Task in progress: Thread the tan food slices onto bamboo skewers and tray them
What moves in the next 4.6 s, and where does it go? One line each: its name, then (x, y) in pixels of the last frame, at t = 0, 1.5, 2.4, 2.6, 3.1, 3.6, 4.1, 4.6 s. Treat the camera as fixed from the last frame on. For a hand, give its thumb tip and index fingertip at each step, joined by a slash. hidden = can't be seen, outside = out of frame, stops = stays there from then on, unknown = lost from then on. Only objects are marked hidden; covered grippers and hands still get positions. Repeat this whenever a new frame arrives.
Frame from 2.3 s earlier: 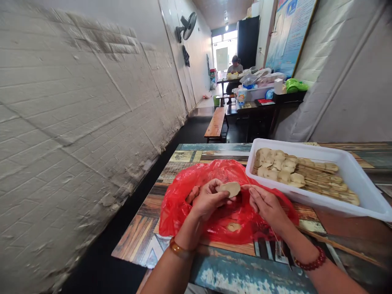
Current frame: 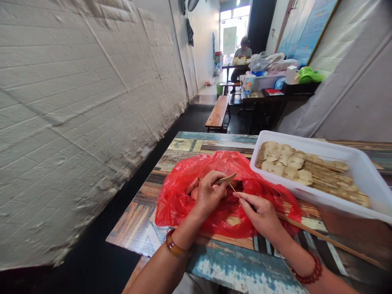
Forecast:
long bamboo skewer: (304, 228) (304, 233) (297, 234) (295, 234) (294, 233) (294, 232) (295, 233) (298, 235)
left hand: (229, 182)/(229, 181) (229, 185)/(225, 176) (225, 183)/(221, 175) (225, 184)/(222, 176) (224, 183)/(222, 175) (228, 185)/(226, 177) (225, 181)/(225, 174) (227, 184)/(231, 183)

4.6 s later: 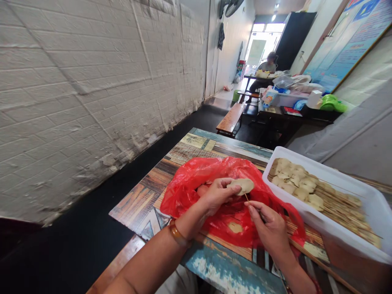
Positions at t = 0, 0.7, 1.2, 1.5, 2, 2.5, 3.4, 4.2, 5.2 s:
long bamboo skewer: (307, 255) (306, 252) (306, 252) (305, 253) (309, 251) (309, 248) (307, 251) (290, 245) (291, 247)
tan oval food slice: (243, 186) (240, 184) (241, 186) (240, 185) (240, 182) (240, 182) (241, 184) (235, 182) (240, 188)
right hand: (251, 208)/(245, 205) (250, 209)/(244, 207) (250, 209)/(244, 208) (249, 208)/(243, 208) (249, 208)/(243, 207) (250, 207)/(243, 207) (249, 209)/(242, 208) (247, 212)/(242, 212) (247, 210)/(242, 211)

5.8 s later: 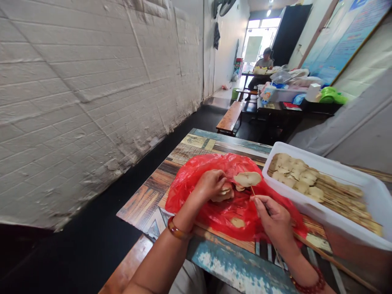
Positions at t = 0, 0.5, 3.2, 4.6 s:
long bamboo skewer: (309, 244) (316, 246) (298, 241) (298, 239)
tan oval food slice: (247, 179) (248, 178) (237, 187) (238, 186)
tan oval food slice: hidden (226, 188) (228, 172) (229, 174)
right hand: (257, 200)/(251, 202) (256, 200)/(251, 201) (248, 206)/(242, 206) (247, 206)/(242, 205)

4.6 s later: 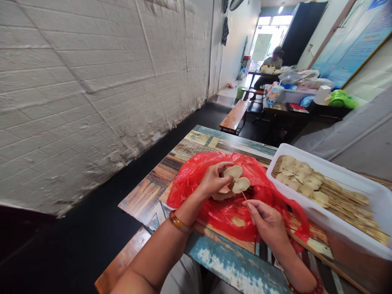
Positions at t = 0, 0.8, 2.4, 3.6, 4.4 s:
long bamboo skewer: (300, 242) (299, 241) (293, 239) stops
left hand: (234, 179)/(235, 166) (237, 178)/(236, 166) (234, 173)/(232, 166) (232, 173)/(234, 169) (233, 172)/(232, 175)

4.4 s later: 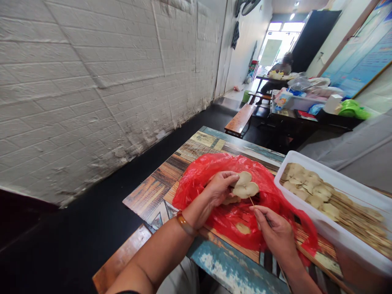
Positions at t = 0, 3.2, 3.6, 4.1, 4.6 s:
tan oval food slice: (247, 190) (244, 183) (244, 184) (247, 187) (247, 188)

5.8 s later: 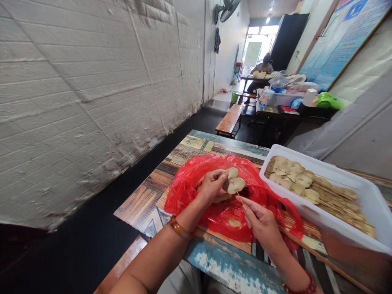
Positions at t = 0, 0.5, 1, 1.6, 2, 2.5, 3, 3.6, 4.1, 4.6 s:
long bamboo skewer: (297, 241) (292, 239) (292, 238) (296, 237) (297, 235) (302, 238) (297, 239) (326, 257) (336, 264) (343, 275)
tan oval food slice: (235, 185) (234, 185) (227, 180) (228, 180) (231, 182) (235, 180) (238, 183) (249, 178) (256, 179) (259, 182)
tan oval food slice: (230, 174) (227, 173) (221, 169) (223, 170) (227, 171) (232, 169) (231, 173) (247, 167) (255, 168) (256, 169)
tan oval food slice: hidden hidden hidden hidden hidden hidden hidden (225, 193) (225, 190) (235, 181)
left hand: (229, 174)/(230, 179) (230, 176)/(234, 173) (224, 168)/(228, 170) (227, 170)/(228, 173) (231, 172)/(230, 177) (223, 166)/(233, 169) (236, 181)/(238, 176) (227, 188)/(226, 184) (225, 187)/(221, 189) (231, 179)/(227, 178)
right hand: (242, 205)/(236, 197) (242, 204)/(236, 202) (241, 207)/(235, 205) (241, 205)/(235, 207) (241, 204)/(236, 206) (245, 201)/(239, 202) (243, 201)/(238, 202) (260, 199)/(250, 198) (267, 202)/(255, 201) (272, 203)/(259, 202)

